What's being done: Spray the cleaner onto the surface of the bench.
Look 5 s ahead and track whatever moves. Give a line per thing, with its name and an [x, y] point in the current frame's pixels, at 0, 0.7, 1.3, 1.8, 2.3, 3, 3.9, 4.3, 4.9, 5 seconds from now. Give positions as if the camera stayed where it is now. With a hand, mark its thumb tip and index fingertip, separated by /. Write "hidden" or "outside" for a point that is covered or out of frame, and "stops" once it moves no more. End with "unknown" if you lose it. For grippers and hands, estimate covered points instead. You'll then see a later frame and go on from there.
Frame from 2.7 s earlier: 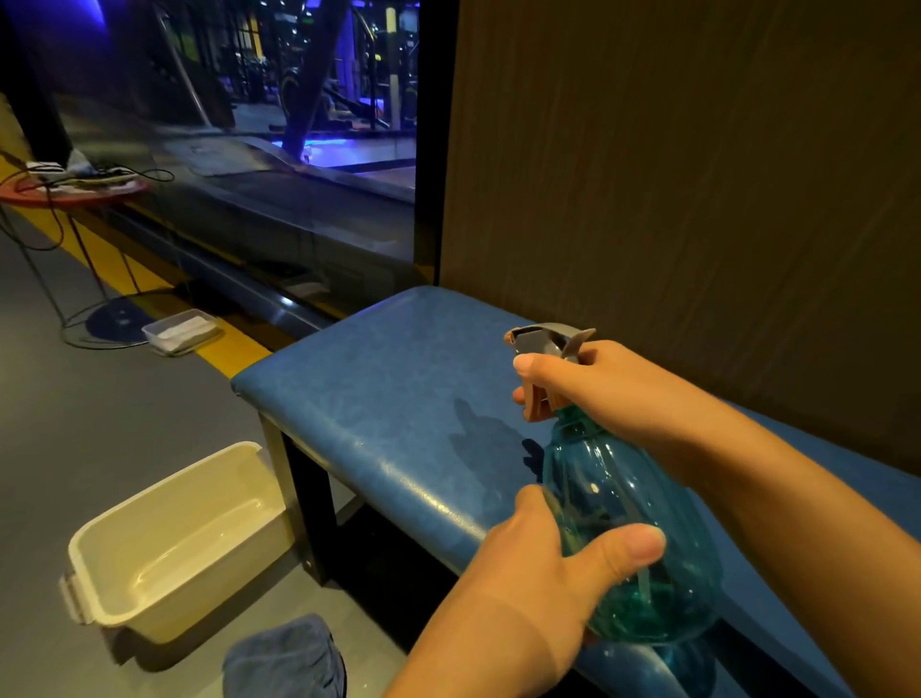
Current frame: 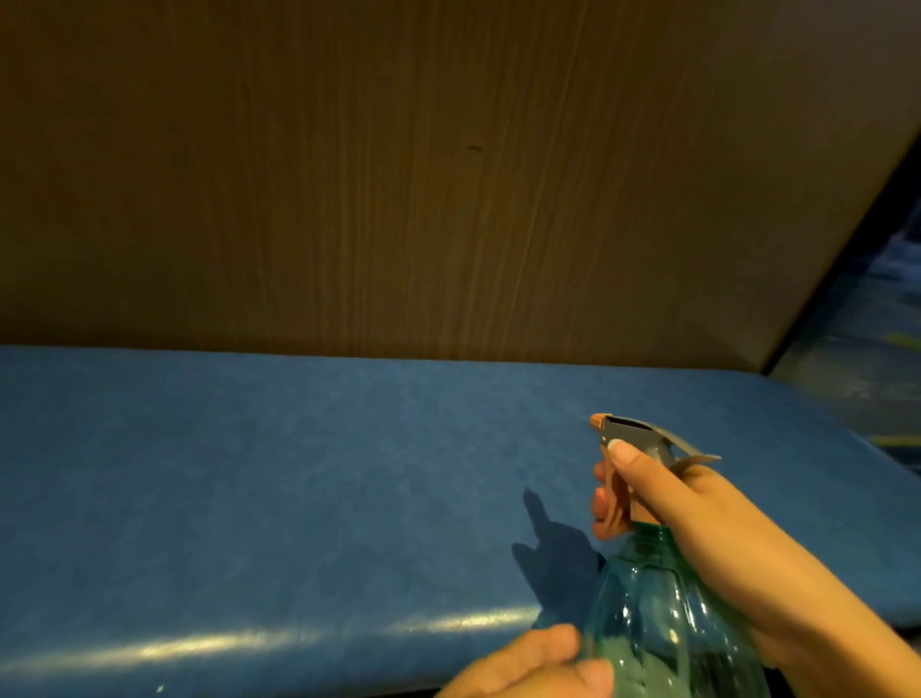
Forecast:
green translucent spray bottle: hidden [736, 617] [807, 637] [843, 627] [880, 564] [810, 557] [284, 430] outside outside outside

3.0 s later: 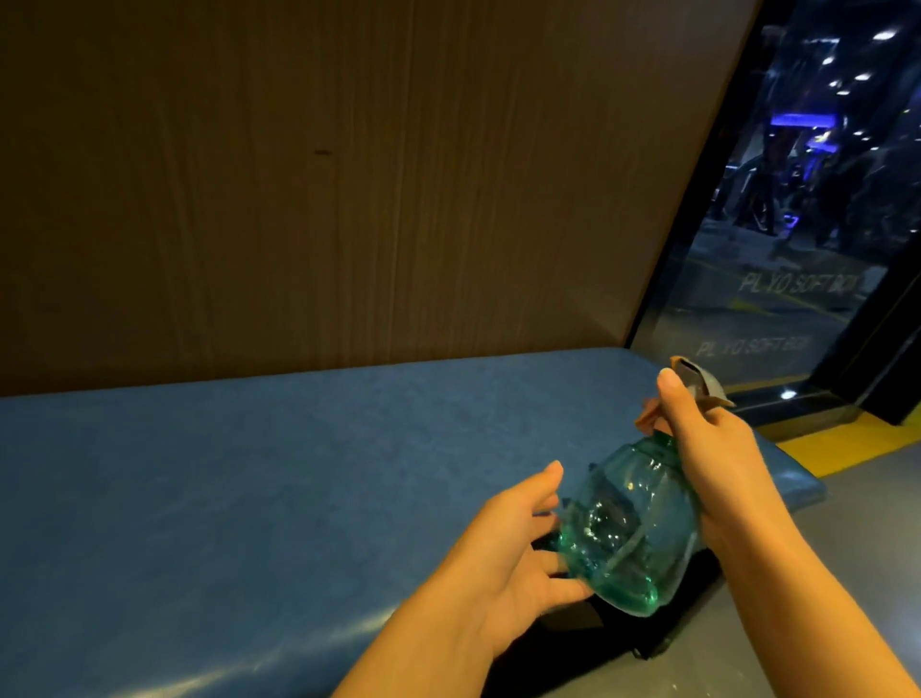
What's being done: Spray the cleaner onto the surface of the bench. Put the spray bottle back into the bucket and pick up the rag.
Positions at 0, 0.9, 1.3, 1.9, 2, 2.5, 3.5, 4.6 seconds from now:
green translucent spray bottle: [640, 501] [80, 478] outside hidden hidden outside outside outside
left hand: [571, 468]/[578, 497] outside unknown
right hand: [656, 369]/[631, 416] [32, 355]/[24, 360] outside unknown

